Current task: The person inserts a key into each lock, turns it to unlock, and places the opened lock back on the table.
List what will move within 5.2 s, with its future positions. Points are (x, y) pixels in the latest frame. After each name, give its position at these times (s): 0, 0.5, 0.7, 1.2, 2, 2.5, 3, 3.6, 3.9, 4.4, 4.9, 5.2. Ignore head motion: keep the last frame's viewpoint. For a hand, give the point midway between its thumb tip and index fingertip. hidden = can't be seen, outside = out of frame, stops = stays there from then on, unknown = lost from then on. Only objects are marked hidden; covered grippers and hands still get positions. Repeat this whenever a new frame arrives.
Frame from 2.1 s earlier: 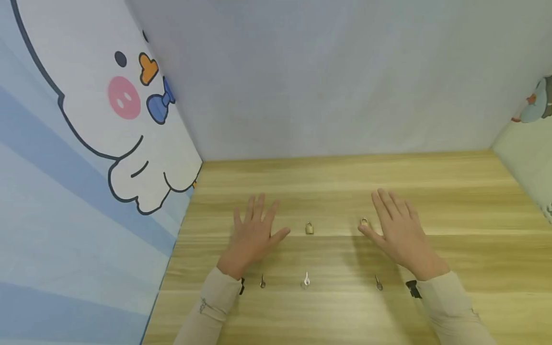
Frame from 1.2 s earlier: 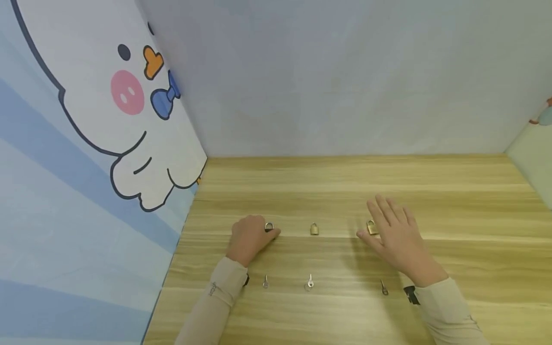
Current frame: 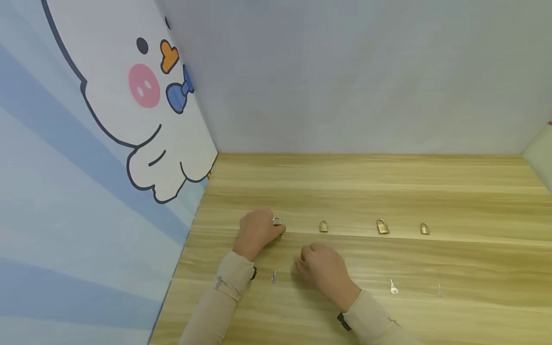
small silver key: (274, 277) hidden hidden hidden hidden (279, 244) (284, 237) (281, 237) hidden hidden hidden hidden
right hand: (297, 256) (275, 270) (276, 270) (277, 271) (274, 262) (281, 242) (281, 236) (276, 238) stops

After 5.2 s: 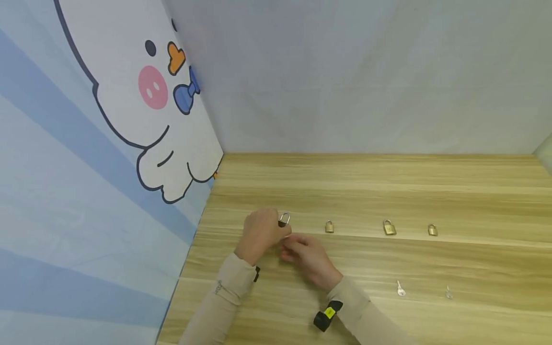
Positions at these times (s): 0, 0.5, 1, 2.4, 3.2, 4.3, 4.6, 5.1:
black padlock: (283, 222) (283, 227) (286, 231) (284, 231) (278, 234) (275, 238) (274, 239) hidden
left hand: (277, 225) (280, 226) (283, 229) (282, 228) (272, 234) (269, 239) (270, 240) (280, 229)
right hand: (279, 238) (302, 226) (301, 224) (296, 238) (304, 236) (325, 237) (333, 235) (343, 235)

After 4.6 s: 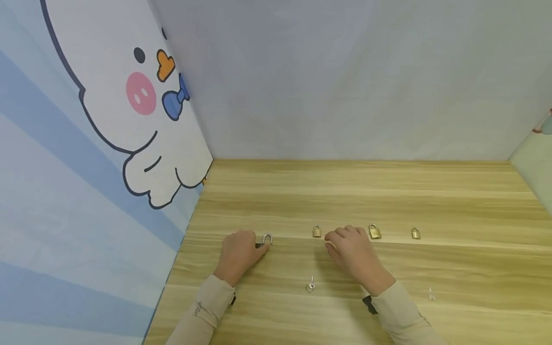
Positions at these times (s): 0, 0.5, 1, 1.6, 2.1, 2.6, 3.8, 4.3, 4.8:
silver key with ring: (311, 285) (311, 285) (311, 285) (311, 285) (311, 285) (311, 285) (309, 275) (311, 259) (311, 243)
left hand: (258, 244) (269, 234) (298, 228) (313, 228) (310, 227) (306, 224) stops
right hand: (320, 238) (329, 238) (337, 242) (337, 244) (332, 248) (315, 266) (307, 271) (309, 257) (306, 245)

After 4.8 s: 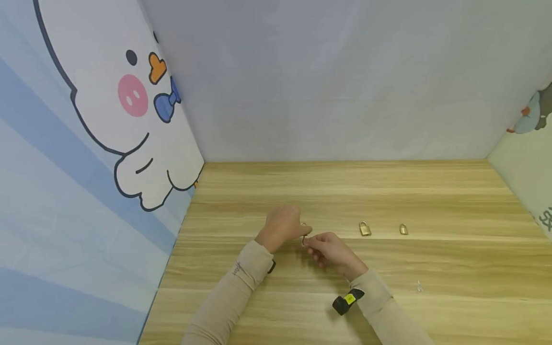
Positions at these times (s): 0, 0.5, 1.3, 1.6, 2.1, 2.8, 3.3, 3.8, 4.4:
small brass padlock: (303, 225) (303, 225) (302, 224) (302, 224) (300, 225) (301, 228) (301, 236) (300, 237) hidden
silver key with ring: (304, 241) (304, 238) (304, 237) (303, 237) (300, 238) (300, 241) (299, 249) (299, 250) hidden
left hand: (297, 225) (295, 225) (295, 224) (294, 225) (292, 225) (293, 228) (293, 233) (294, 236) (313, 228)
right hand: (299, 242) (298, 239) (297, 238) (296, 235) (294, 237) (315, 235) (321, 236) (341, 232) (366, 235)

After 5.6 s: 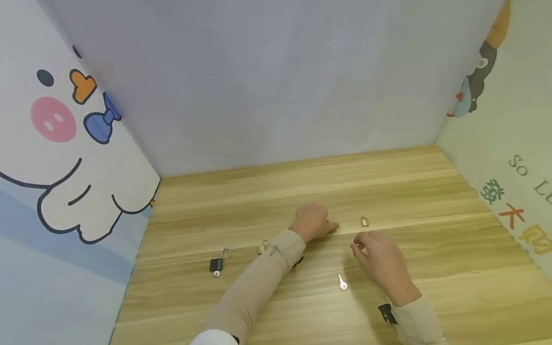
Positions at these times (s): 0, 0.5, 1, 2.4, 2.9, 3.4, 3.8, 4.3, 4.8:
silver key: (342, 283) (342, 283) (342, 283) (309, 251) (305, 245) (303, 245) (301, 242) stops
left hand: (323, 222) (321, 223) (314, 226) (296, 229) (294, 229) (292, 231) stops
right hand: (347, 241) (346, 246) (338, 272) (303, 248) (300, 242) (299, 239) (294, 241) stops

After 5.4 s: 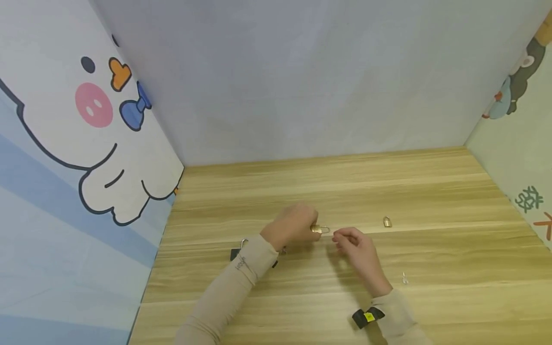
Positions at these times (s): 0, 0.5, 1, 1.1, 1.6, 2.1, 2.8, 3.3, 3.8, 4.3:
left hand: (307, 229) (308, 232) (307, 232) (306, 232) (305, 230) (310, 231) (311, 238) (318, 233) (359, 224) (381, 217)
right hand: (328, 231) (325, 227) (324, 230) (323, 232) (324, 235) (332, 235) (338, 237) (362, 245) (387, 263) (403, 275)

